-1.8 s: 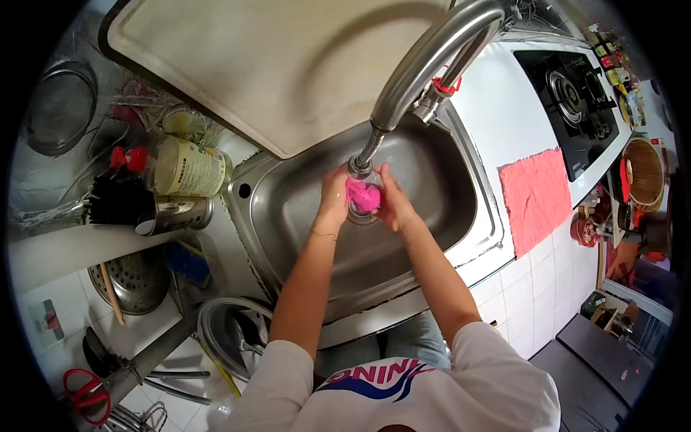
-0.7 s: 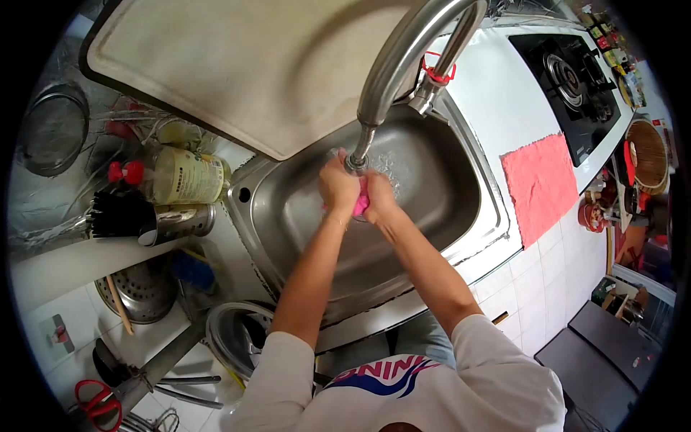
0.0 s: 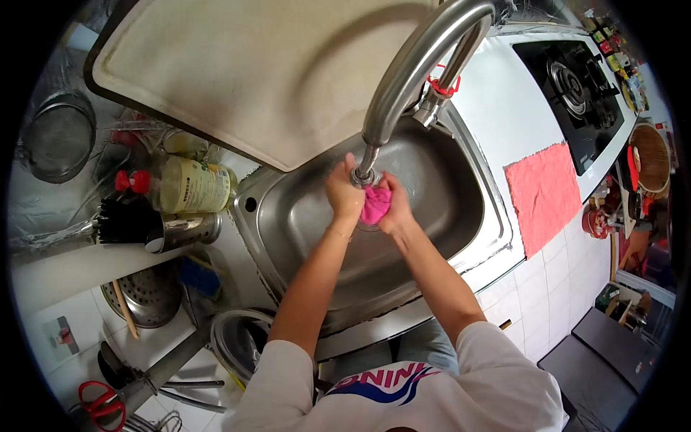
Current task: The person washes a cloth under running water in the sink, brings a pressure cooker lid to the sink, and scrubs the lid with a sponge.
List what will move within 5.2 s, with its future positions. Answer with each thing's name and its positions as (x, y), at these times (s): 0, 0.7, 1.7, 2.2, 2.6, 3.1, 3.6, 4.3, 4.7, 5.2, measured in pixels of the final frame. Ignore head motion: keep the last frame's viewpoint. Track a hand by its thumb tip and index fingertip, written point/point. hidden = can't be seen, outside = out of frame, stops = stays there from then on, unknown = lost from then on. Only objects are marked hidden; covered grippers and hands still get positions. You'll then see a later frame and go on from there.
magenta cloth: (376, 204) (372, 197) (379, 199) (381, 197) (386, 186) (368, 209) (380, 180) (381, 200) (374, 198) (375, 185)
left hand: (358, 164)/(353, 170) (349, 195)/(350, 188) (368, 176)/(359, 175) (366, 190)/(365, 174) (384, 192)/(378, 190) (370, 174)/(363, 181) (380, 188)/(374, 194) (353, 174)/(359, 179) (344, 165)/(356, 169) (361, 188)/(353, 175)
right hand: (387, 172)/(385, 184) (397, 183)/(391, 178) (372, 179)/(365, 185) (388, 184)/(376, 188) (398, 165)/(384, 174) (373, 185)/(363, 190) (376, 172)/(369, 181) (393, 179)/(371, 185) (388, 183)/(375, 187) (392, 163)/(383, 163)

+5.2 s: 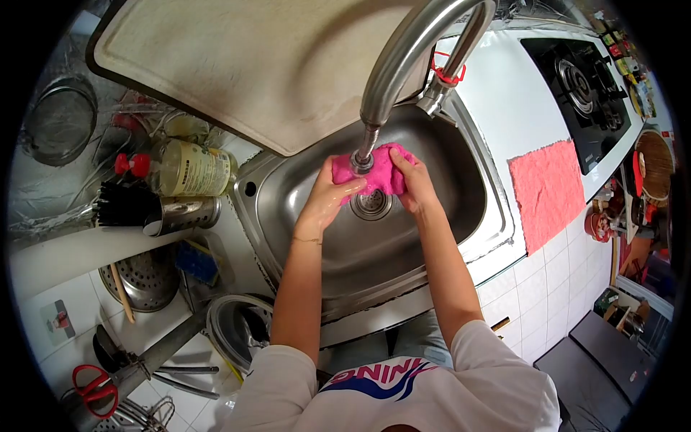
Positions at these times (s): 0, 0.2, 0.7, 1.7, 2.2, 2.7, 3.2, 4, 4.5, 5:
magenta cloth: (376, 172) (375, 171) (363, 177) (368, 187) (372, 183) (367, 182) (393, 188) (372, 187) (372, 191) (384, 175)
left hand: (361, 175)/(354, 161) (360, 172)/(354, 159) (335, 150)/(340, 161) (357, 148)/(355, 153) (341, 149)/(345, 163) (350, 171)/(336, 160) (388, 202)/(388, 178) (370, 204)/(369, 186) (370, 166)/(385, 168) (347, 153)/(363, 151)
right hand: (393, 151)/(384, 150) (393, 145)/(381, 147) (375, 141)/(365, 148) (365, 174)/(359, 183) (393, 151)/(381, 161) (386, 156)/(371, 163) (400, 146)/(388, 165) (371, 162)/(359, 168) (359, 198)/(358, 201) (371, 178)/(375, 198)

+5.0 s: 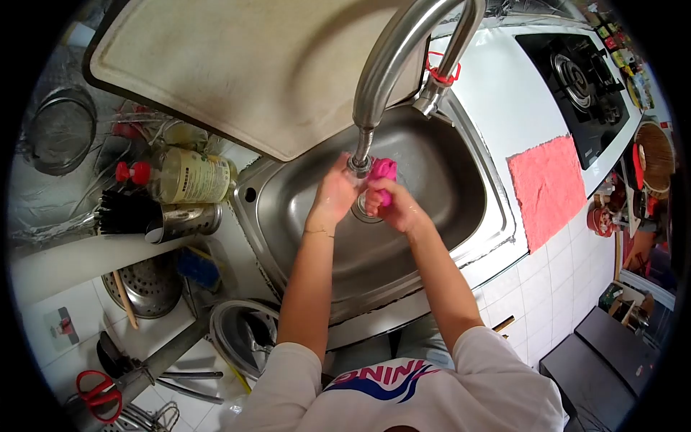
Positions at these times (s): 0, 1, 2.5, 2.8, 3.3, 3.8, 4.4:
magenta cloth: (382, 177) (368, 190) (363, 201) (387, 182) (436, 184) (451, 184) hidden
left hand: (345, 156)/(361, 154) (343, 152)/(366, 157) (367, 157)/(379, 151) (389, 159)/(394, 164) (395, 158)/(440, 165) (477, 149)/(483, 168) (422, 141)/(418, 143)
right hand: (370, 181)/(375, 201) (356, 184)/(366, 206) (358, 189)/(345, 200) (370, 202)/(380, 200) (434, 191)/(442, 218) (408, 214)/(430, 225) (405, 198)/(411, 202)

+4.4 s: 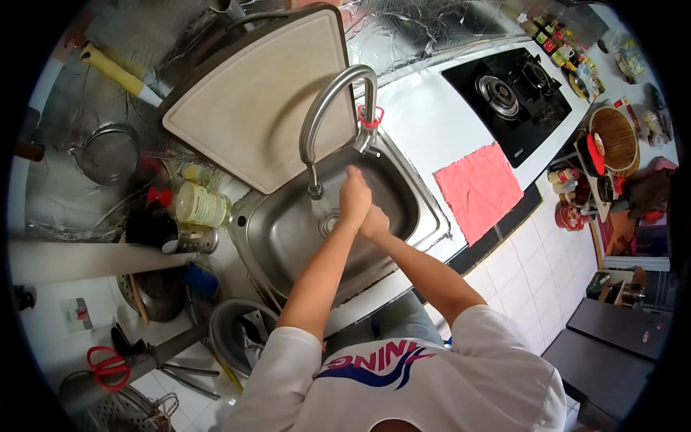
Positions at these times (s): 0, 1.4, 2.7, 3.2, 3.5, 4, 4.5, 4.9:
magenta cloth: hidden (389, 175) (417, 239) (399, 276) (404, 269) stops
left hand: (357, 170)/(356, 172) (341, 206)/(327, 201) (384, 266)/(376, 257) (388, 302)/(381, 280) (401, 306)/(410, 281) (395, 286)/(395, 257) (300, 180)/(317, 188) (306, 195)/(307, 184)
right hand: (352, 213)/(360, 217) (428, 155)/(429, 149) (468, 217)/(460, 203) (428, 276)/(418, 266) (427, 280)/(418, 257) (424, 277)/(416, 247) (336, 186)/(325, 196) (301, 184)/(303, 198)

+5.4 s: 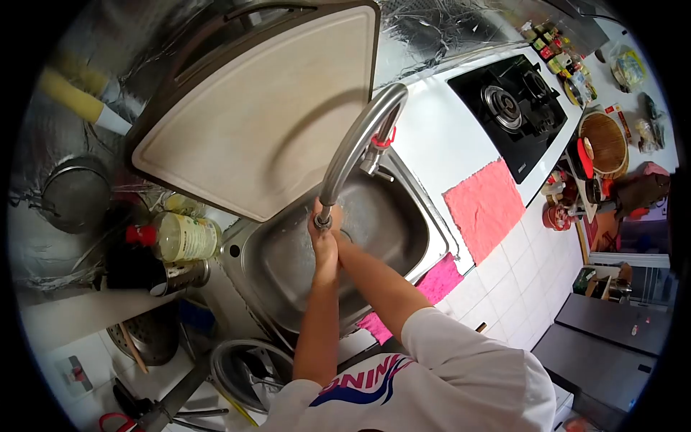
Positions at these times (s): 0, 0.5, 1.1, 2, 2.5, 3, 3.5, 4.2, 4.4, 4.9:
left hand: (325, 217)/(316, 209) (306, 211)/(327, 208) (316, 202)/(329, 212) (333, 209)/(332, 208) (314, 231)/(317, 226) (315, 207)/(322, 211) (314, 210)/(321, 218) (362, 238)/(374, 224) (388, 240)/(394, 227) (407, 244)/(403, 234)
right hand: (314, 200)/(317, 208) (314, 202)/(306, 203) (329, 228)/(331, 221) (330, 212)/(309, 220) (312, 212)/(306, 219) (360, 194)/(347, 205) (383, 174)/(379, 185) (379, 220)/(373, 234) (384, 214)/(384, 232) (391, 213)/(378, 229)

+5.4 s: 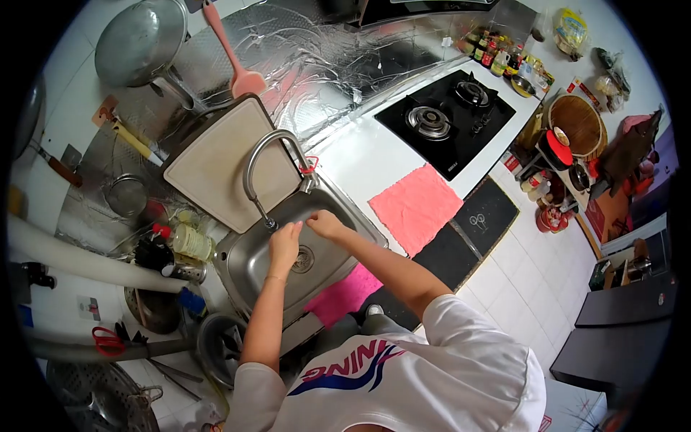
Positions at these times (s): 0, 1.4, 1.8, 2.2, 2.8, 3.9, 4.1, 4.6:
left hand: (300, 224)/(294, 235) (324, 257)/(312, 249) (288, 249)/(290, 239) (310, 270)/(287, 266) (324, 301)/(290, 297) (421, 367)/(396, 384) (438, 373)/(420, 388) (490, 348)/(471, 366)
right hand: (307, 222)/(310, 221) (336, 240)/(324, 228) (311, 214)/(298, 224) (318, 243)/(306, 231) (300, 271)/(287, 266) (353, 297)/(336, 295) (383, 300)/(367, 300) (458, 284)/(448, 286)

